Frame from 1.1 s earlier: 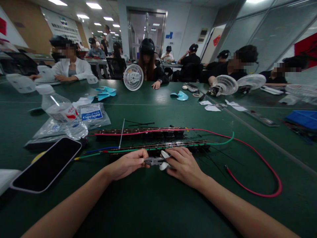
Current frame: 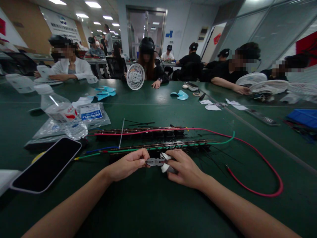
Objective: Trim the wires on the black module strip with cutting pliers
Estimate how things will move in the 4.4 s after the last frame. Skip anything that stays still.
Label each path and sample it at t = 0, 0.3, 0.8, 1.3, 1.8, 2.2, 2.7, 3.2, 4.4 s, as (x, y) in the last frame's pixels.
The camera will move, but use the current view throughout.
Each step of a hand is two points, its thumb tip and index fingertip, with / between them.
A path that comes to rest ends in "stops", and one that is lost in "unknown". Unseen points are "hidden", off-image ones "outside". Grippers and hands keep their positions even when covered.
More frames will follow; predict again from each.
right hand: (169, 170)/(164, 164) (170, 171)/(163, 161) (167, 170)/(161, 160) (165, 170)/(162, 163) (164, 169)/(161, 161) (163, 169)/(161, 161) (163, 170)/(164, 166) (163, 170)/(167, 170) (165, 168)/(162, 161)

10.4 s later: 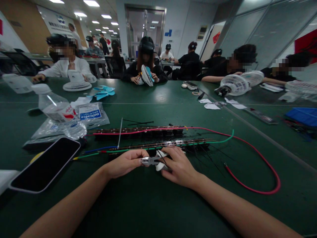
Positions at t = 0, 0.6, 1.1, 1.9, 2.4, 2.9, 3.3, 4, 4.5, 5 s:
thin black cable tie: (154, 155) (154, 156) (153, 156) (148, 155) stops
right hand: (162, 168)/(158, 159) (162, 166)/(159, 158) (162, 166)/(160, 161) (166, 165)/(165, 164) (163, 168)/(164, 164) (165, 165)/(167, 166) (166, 166)/(164, 162) (166, 167)/(160, 158) stops

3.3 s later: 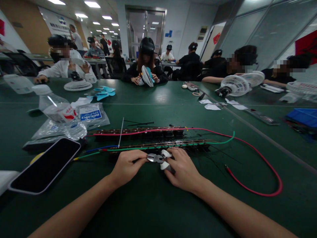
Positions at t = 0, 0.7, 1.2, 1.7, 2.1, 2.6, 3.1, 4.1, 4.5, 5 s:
white-handled cutting pliers: (159, 159) (158, 159) (159, 159) (158, 159) (158, 159) (158, 159) (159, 159) (159, 159) (158, 161) (157, 165)
thin black cable tie: (148, 157) (146, 156) (146, 157) (147, 157) (146, 157) (147, 156) (147, 157) (148, 156) (151, 158) (157, 156)
left hand: (147, 158)/(150, 159) (146, 157)/(150, 158) (146, 157)/(150, 159) (146, 157)/(150, 159) (146, 158)/(150, 159) (146, 158)/(151, 160) (147, 158)/(151, 160) (148, 158)/(150, 160) (148, 160)/(147, 165) (148, 163)/(148, 169)

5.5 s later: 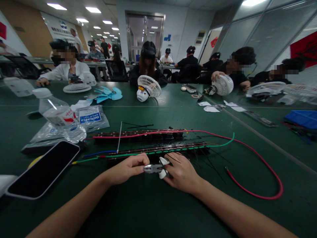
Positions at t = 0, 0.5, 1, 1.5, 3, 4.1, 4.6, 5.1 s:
thin black cable tie: (157, 159) (150, 164) stops

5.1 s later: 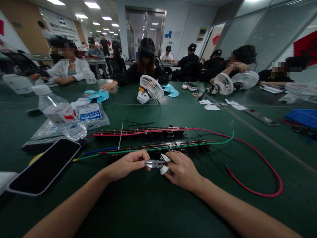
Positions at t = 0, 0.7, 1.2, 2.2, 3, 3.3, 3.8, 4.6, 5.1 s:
right hand: (164, 168)/(166, 167) (165, 167)/(167, 167) (167, 166)/(168, 165) (165, 169)/(162, 161) stops

